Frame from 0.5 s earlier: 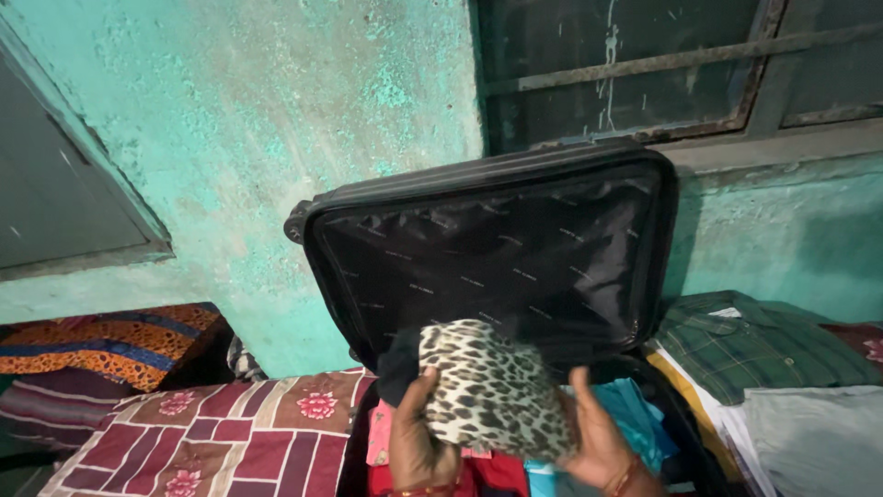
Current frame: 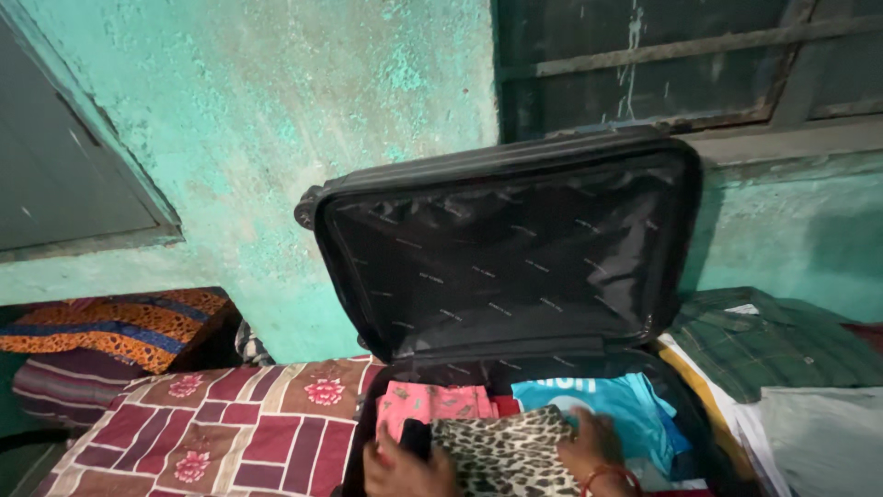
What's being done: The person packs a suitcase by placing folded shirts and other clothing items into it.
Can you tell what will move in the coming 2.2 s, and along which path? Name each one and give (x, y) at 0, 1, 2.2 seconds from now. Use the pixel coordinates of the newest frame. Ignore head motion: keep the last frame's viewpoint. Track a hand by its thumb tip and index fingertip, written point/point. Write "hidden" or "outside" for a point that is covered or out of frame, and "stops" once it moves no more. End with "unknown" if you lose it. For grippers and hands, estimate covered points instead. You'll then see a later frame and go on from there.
left hand: (434, 454)/(382, 431) (460, 440)/(435, 404) (419, 460)/(412, 454)
right hand: (567, 441)/(572, 410) (560, 412)/(577, 398) (530, 440)/(537, 422)

